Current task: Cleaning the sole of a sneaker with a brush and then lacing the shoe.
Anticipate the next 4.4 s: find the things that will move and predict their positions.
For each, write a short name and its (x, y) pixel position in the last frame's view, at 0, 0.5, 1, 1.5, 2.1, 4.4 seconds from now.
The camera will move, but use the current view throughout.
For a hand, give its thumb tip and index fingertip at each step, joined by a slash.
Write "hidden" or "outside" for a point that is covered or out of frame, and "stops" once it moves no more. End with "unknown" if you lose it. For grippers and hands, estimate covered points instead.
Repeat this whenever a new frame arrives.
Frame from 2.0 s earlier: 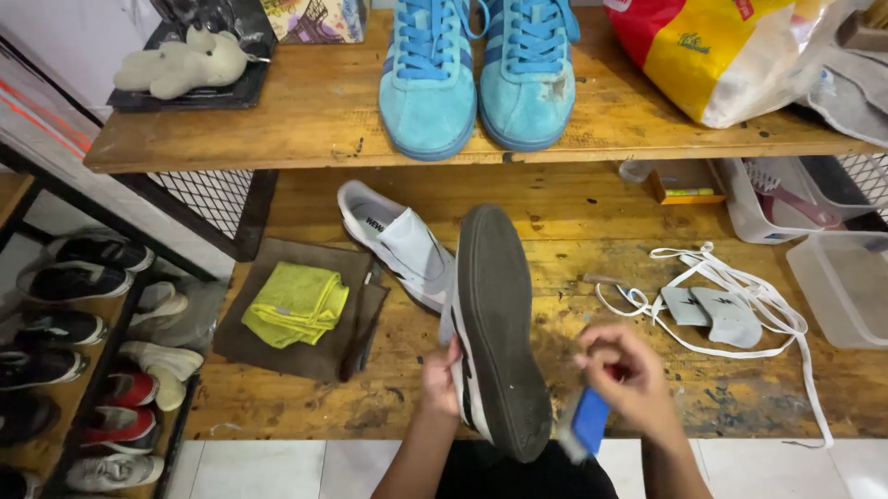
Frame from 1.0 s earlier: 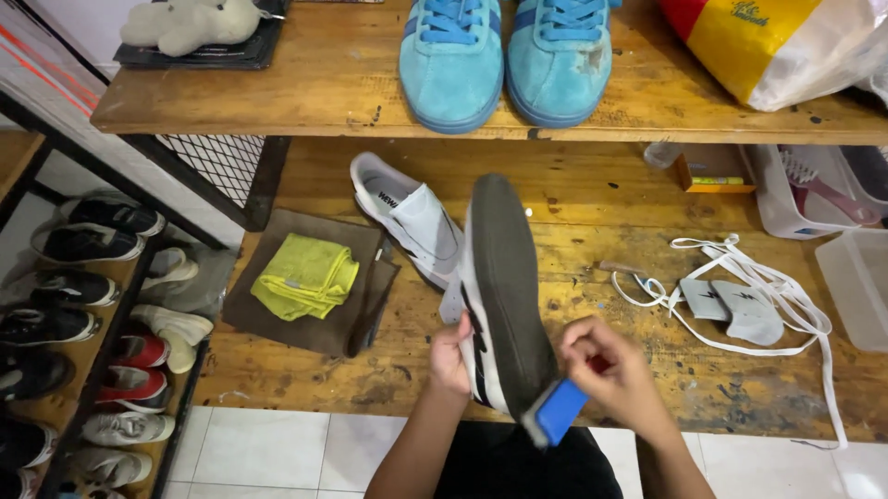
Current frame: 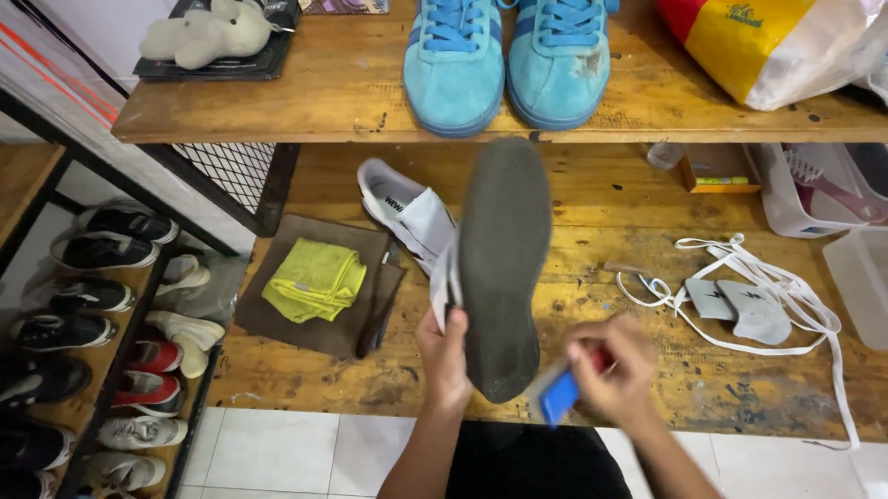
white and grey sneaker with dark sole: (497, 270) (540, 293) (521, 282) (503, 282) (521, 296) hidden
blue and red brush: (566, 388) (551, 340) (538, 385) (556, 393) (541, 451) (537, 294)
left hand: (459, 314)/(465, 309) (503, 316)/(498, 324) (476, 320)/(492, 311) (464, 325)/(482, 309) (468, 325)/(493, 317) unknown
right hand: (568, 342)/(571, 339) (586, 280)/(615, 308) (574, 349)/(562, 348) (595, 357)/(599, 354) (537, 428)/(559, 443) (548, 297)/(545, 284)

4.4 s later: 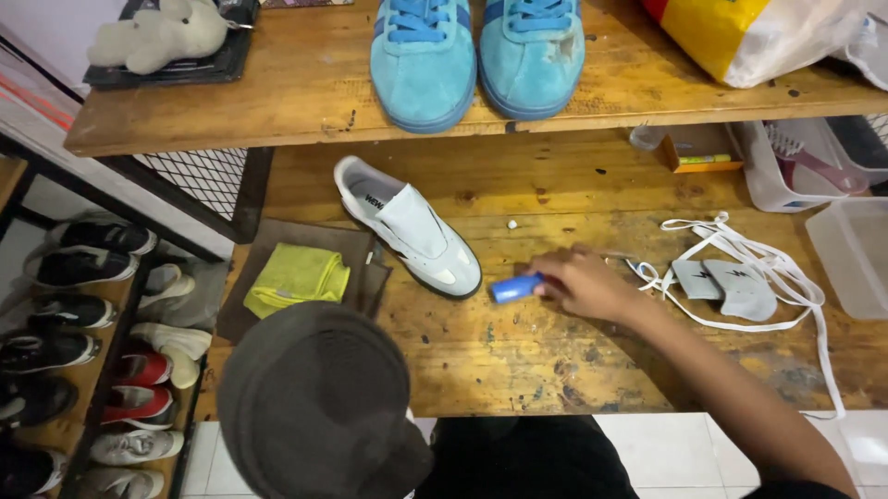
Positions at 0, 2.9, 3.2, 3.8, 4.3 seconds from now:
white and grey sneaker with dark sole: hidden hidden (370, 391) (481, 360) (493, 343)
blue and red brush: (524, 287) (461, 316) (579, 296) (602, 330) (585, 285)
right hand: (535, 290)/(532, 277) (469, 340)/(467, 314) (566, 306)/(569, 292) (604, 326)/(604, 324) (600, 299)/(579, 267)

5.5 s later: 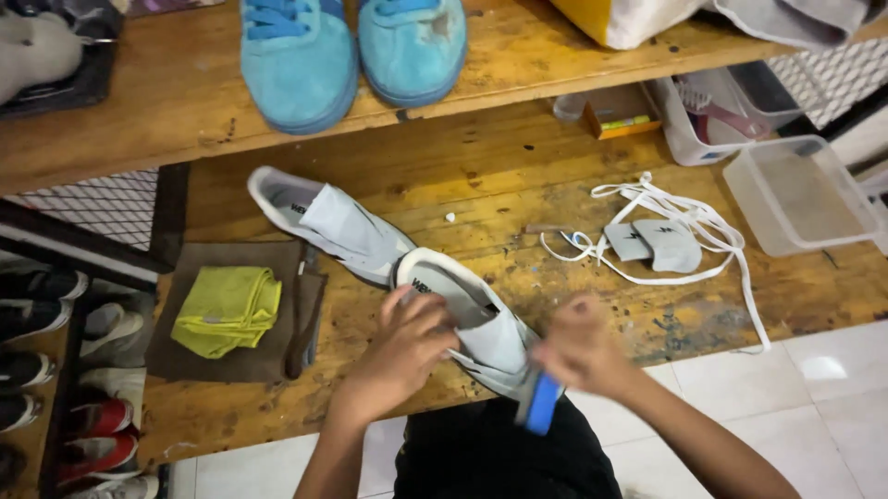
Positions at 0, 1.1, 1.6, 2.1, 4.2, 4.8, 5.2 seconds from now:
white and grey sneaker with dark sole: (469, 322) (489, 354) (492, 353) (497, 363) (489, 337) stops
blue and red brush: (542, 396) (585, 285) stops
white shoelace: (716, 233) (716, 233) (716, 233) (672, 227) (396, 459) (505, 456) (513, 454)
grey tongue patch with lightning logo: (670, 245) (653, 247) (596, 218) (571, 232) stops
left hand: (440, 359)/(454, 355) (459, 374)/(466, 329) (506, 342)/(493, 335) (537, 312)/(526, 294) (140, 446)/(99, 426) (486, 389)/(479, 375) (505, 386)/(507, 373)
right hand: (542, 332)/(548, 342) (646, 258)/(655, 235) (622, 217)/(618, 205) (640, 209)/(633, 207) unknown

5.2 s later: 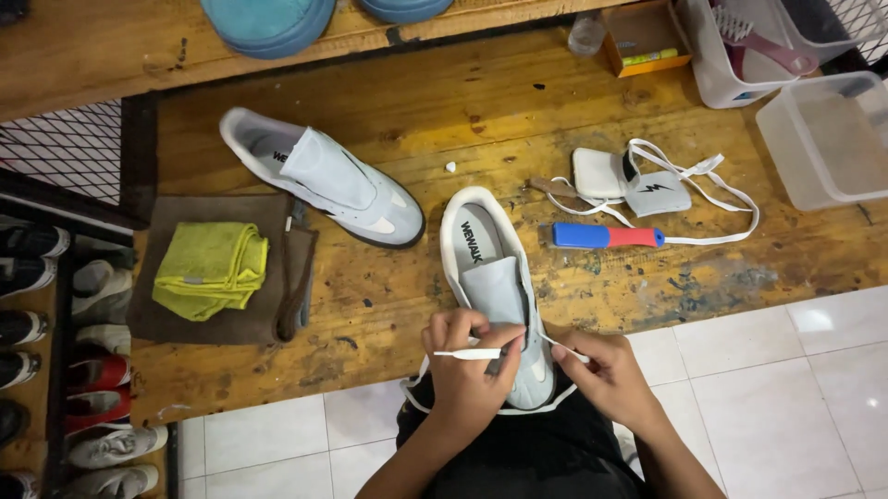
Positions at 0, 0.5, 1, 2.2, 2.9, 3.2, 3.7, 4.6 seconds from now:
white and grey sneaker with dark sole: (495, 291) (495, 291) (473, 245) (448, 220) (476, 222) stops
white shoelace: (520, 409) (526, 410) (505, 413) (523, 389) (551, 363) (554, 359) (553, 326) (546, 325)
left hand: (517, 343)/(521, 330) (534, 332)/(523, 327) (509, 277)/(499, 279) (494, 259)/(486, 267) (499, 267)/(502, 267) (498, 270)/(501, 269) (498, 266)/(505, 256) (469, 271)/(494, 271)
right hand: (556, 353)/(554, 364) (547, 349)/(547, 361) (518, 305)/(519, 324) (510, 293)/(516, 291) (517, 278)/(522, 276) (518, 272)/(523, 276) (520, 228)/(529, 228) (639, 55)/(658, 33)

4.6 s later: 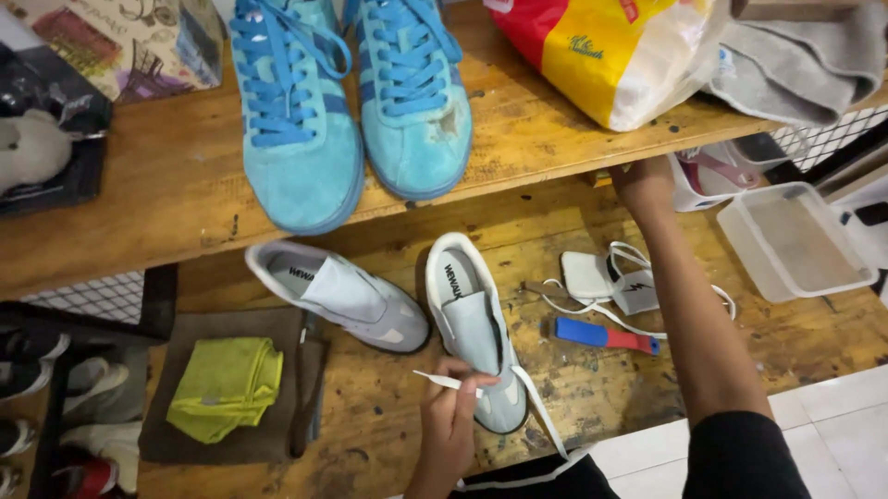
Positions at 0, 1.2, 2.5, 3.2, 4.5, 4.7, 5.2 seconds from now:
white shoelace: (552, 441) (552, 474) (540, 473) (542, 474) (541, 475) (544, 475) (530, 476)
left hand: (474, 384)/(498, 382) (476, 390)/(476, 407) (458, 405)/(457, 399) (458, 405)/(455, 400) (467, 389)/(463, 396) (471, 383)/(466, 396) (495, 433)/(437, 358)
right hand: (613, 165)/(627, 148) (500, 361)/(500, 351) (478, 367)/(478, 372) (481, 365)/(475, 371) (487, 367)/(484, 372) (483, 374)/(486, 368) (482, 364)/(482, 371)

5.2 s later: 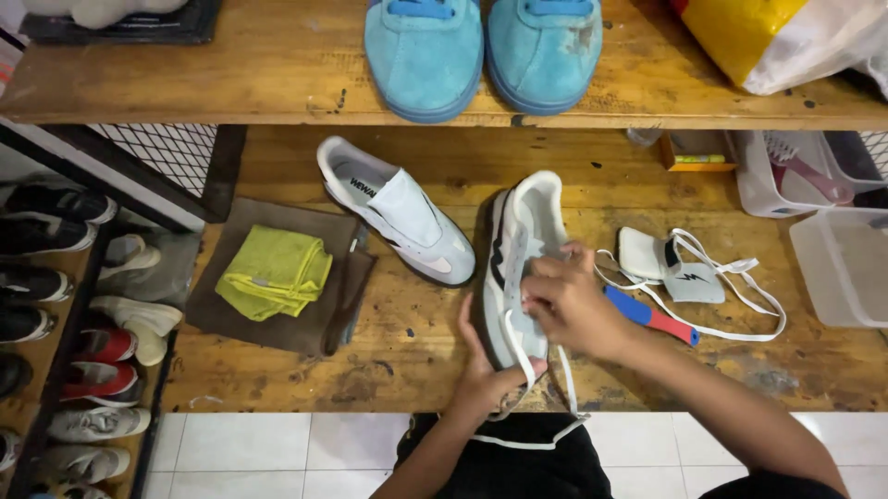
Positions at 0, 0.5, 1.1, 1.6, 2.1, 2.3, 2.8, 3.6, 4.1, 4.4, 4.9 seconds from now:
white and grey sneaker with dark sole: (522, 284) (518, 289) (518, 296) (521, 289) (483, 323) (483, 320) (489, 321) (508, 322) (506, 321) (508, 319) (500, 319)
white shoelace: (562, 416) (558, 394) (558, 397) (559, 336) (651, 313) (560, 323) (525, 362) (536, 276) (531, 279) (538, 267) (571, 270)
left hand: (532, 372)/(483, 295) (533, 397)/(532, 340) (538, 401)/(534, 341) (523, 413)/(525, 354) (471, 447)/(466, 379) (479, 441)/(485, 386) (488, 443)/(495, 388) (515, 423)/(514, 364) (500, 404)/(455, 371) (501, 386)/(500, 373) (497, 379)/(500, 369)
right hand: (531, 306)/(530, 312) (537, 316)/(535, 313) (532, 341)/(535, 329) (596, 292)/(605, 299) (867, 216)/(870, 200) (695, 296)/(704, 275) (551, 345)/(546, 346) (596, 231)/(594, 228) (570, 256)/(574, 245) (555, 276)/(568, 244) (505, 363)/(507, 358)

